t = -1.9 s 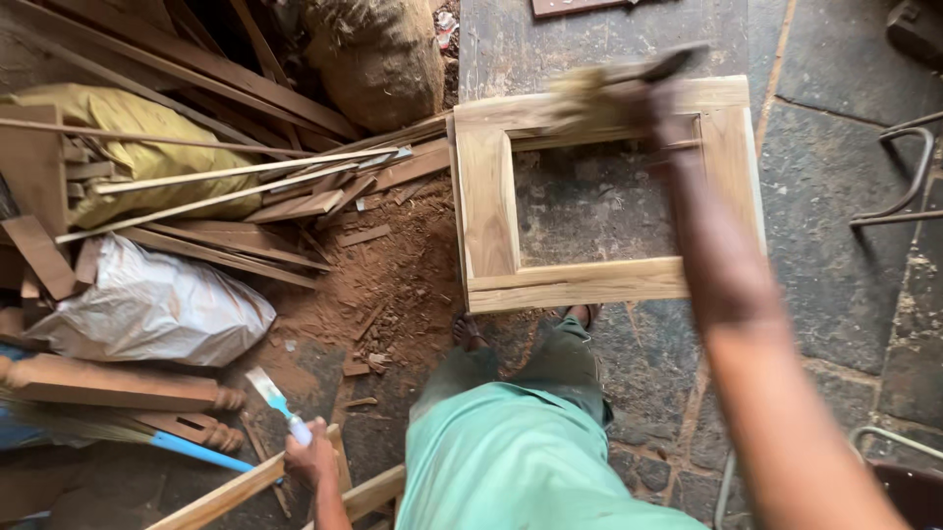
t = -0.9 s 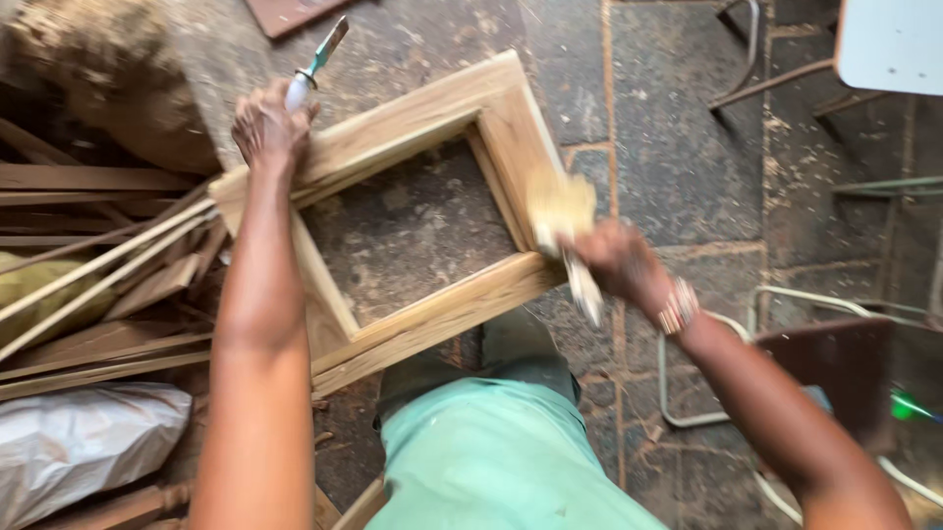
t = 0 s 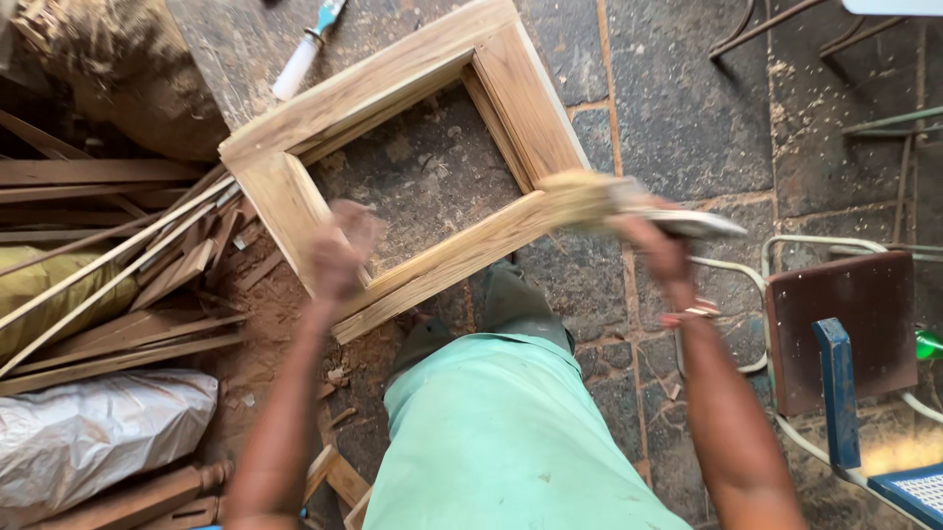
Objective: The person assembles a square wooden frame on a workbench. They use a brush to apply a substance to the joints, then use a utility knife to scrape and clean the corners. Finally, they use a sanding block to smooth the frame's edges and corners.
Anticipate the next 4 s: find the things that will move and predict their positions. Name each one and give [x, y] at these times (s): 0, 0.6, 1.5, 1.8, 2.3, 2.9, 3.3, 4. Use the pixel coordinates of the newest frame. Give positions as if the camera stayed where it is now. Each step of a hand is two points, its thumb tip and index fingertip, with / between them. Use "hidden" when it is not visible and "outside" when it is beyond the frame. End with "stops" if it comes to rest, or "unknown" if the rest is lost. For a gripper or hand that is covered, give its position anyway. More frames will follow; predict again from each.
wide paintbrush with pale bristles: [634, 209] [652, 215] [394, 342] [412, 288] [331, 157] [438, 42] [299, 154] [582, 212]
rectangular wooden frame: [405, 174] [386, 152] [280, 503] [345, 516] [376, 498] [369, 497] [361, 481] [336, 439]
left hand: [379, 227]/[366, 220] [399, 243]/[378, 177] [273, 483]/[269, 490] [338, 494]/[348, 504] [363, 481]/[386, 482] [358, 476]/[377, 484] [361, 462]/[381, 472] [335, 422]/[347, 434]
right hand: [623, 221]/[622, 201] [630, 236]/[634, 224] [415, 366]/[419, 333] [407, 300]/[407, 274] [347, 149]/[349, 137] [434, 18]/outside [336, 118]/[323, 107] [574, 203]/[569, 199]

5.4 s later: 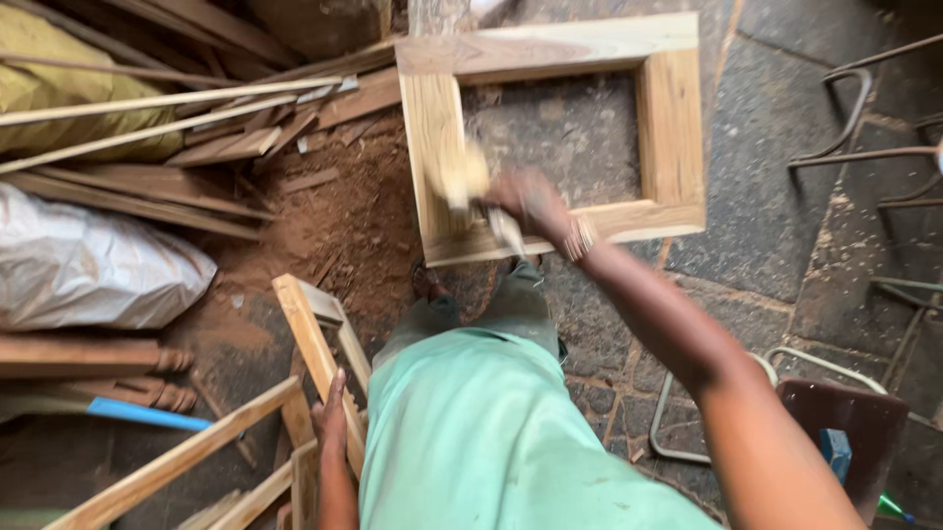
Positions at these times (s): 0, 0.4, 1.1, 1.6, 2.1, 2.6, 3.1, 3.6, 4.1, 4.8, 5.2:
wide paintbrush with pale bristles: [474, 196] [617, 262] [637, 262] [795, 348] [833, 381] [916, 393] outside [875, 85] [855, 75] [580, 48] [818, 122]
rectangular wooden frame: [327, 383] [324, 356] [314, 252] [313, 161] [526, 161] [557, 110] stops
rectangular wooden frame: [551, 140] [551, 140] [573, 166] [696, 264] [764, 348] [744, 378] [892, 360] [772, 160] [591, 158] [591, 166] [591, 166]
left hand: [342, 369]/[338, 387] [341, 338]/[336, 359] [314, 250]/[298, 260] [338, 216]/[299, 204] [576, 246]/[531, 196] [651, 241]/[651, 176] [900, 281]/[884, 224] [592, 145]/[556, 149] [473, 62]/[449, 105] [396, 210]/[372, 216] [368, 225]/[354, 234]
right hand: [479, 193]/[467, 187] [595, 219]/[595, 212] [574, 263]/[580, 225] [697, 349]/[694, 285] [832, 442]/[826, 408] [821, 476]/[815, 452] outside [866, 151]/[849, 127] outside/[922, 18] [554, 58]/[553, 50] [822, 112]/[835, 110]

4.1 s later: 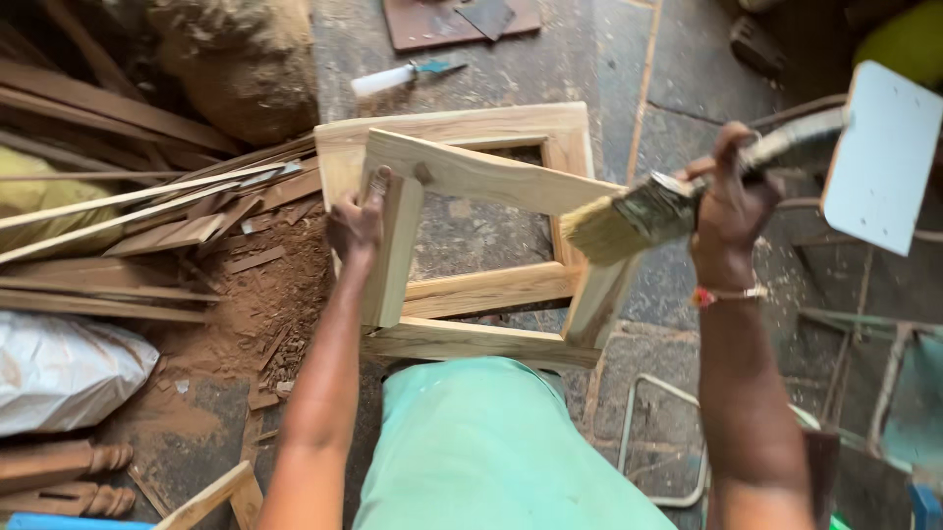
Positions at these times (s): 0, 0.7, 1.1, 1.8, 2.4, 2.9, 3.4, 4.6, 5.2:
wide paintbrush with pale bristles: [678, 199] [466, 169] [683, 212] [361, 317] [705, 406] [508, 377] [623, 295] outside [716, 407]
rectangular wooden frame: [494, 253] [494, 261] [494, 261] [494, 261] [494, 261] [494, 261] [487, 266] [477, 254] [429, 182]
left hand: [378, 177]/[364, 210] [319, 310]/[297, 314] [294, 323]/[282, 331] [242, 383]/[246, 394] [272, 417]/[260, 432] [297, 401]/[288, 401] [406, 335]/[400, 324] [547, 313]/[521, 260] [462, 141]/[451, 80]
right hand: [738, 139]/[717, 157] [444, 179]/[443, 172] [684, 206]/[695, 202] [363, 334]/[369, 323] [700, 417]/[717, 405] [509, 391]/[512, 361] [630, 295]/[615, 293] [914, 463]/[930, 471] [716, 411]/[734, 418]

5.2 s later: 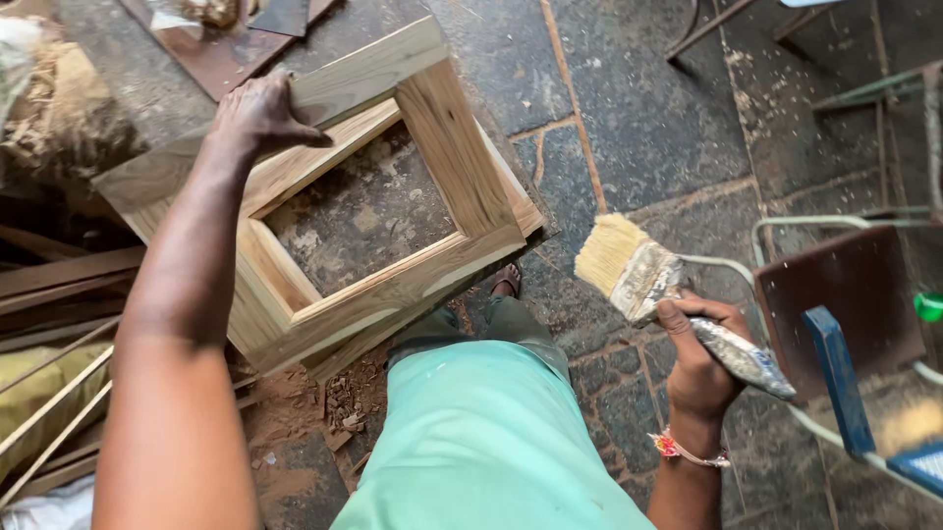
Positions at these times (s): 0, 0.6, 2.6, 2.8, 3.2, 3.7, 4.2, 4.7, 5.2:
wide paintbrush with pale bristles: [666, 297] [598, 253] hidden hidden hidden hidden hidden hidden hidden
chisel-like knife with white handle and teal blade: [241, 118] [241, 118] [546, 303] [557, 287] [560, 302] [580, 307] [584, 303] [571, 312] [609, 282]
rectangular wooden frame: [332, 199] [337, 213] [319, 222] [324, 225] [346, 243] [355, 248] stops
left hand: [328, 148]/[284, 94] [434, 331]/[402, 260] [418, 276]/[416, 280] [369, 256]/[370, 269] [386, 272]/[375, 305] [380, 272]/[372, 305] stops
right hand: [667, 302]/[688, 301] [591, 264]/[607, 257] [494, 259]/[497, 242] [497, 258]/[502, 236] [484, 263]/[483, 250] [495, 260]/[491, 249] [504, 256]/[500, 246] [495, 261]/[491, 251] [513, 246]/[511, 237]

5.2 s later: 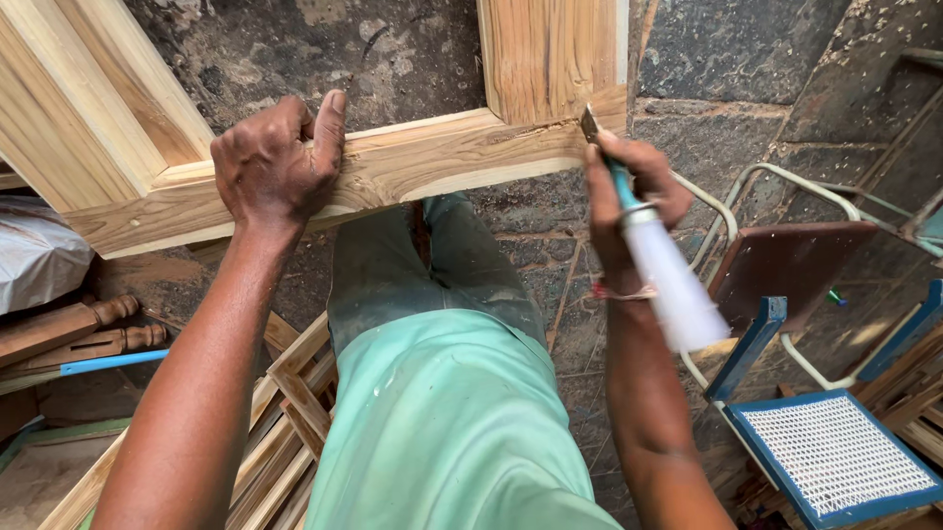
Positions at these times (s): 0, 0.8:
chisel-like knife with white handle and teal blade: [648, 233] [727, 235]
right hand: [572, 152]/[581, 141] [681, 152]/[695, 139]

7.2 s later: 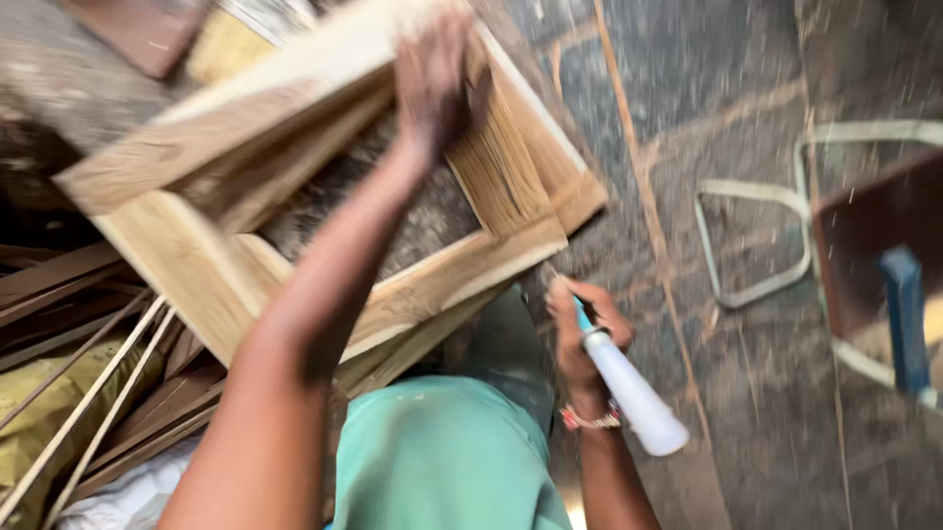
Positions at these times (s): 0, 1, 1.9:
wide paintbrush with pale bristles: [258, 26] [258, 26] [416, 154]
chisel-like knife with white handle and teal blade: [611, 361] [163, 6] outside
left hand: [489, 58]/[472, 6] outside [286, 193]/[294, 193]
right hand: [562, 289]/[565, 286] [536, 321]/[549, 309] [478, 293]/[501, 208]

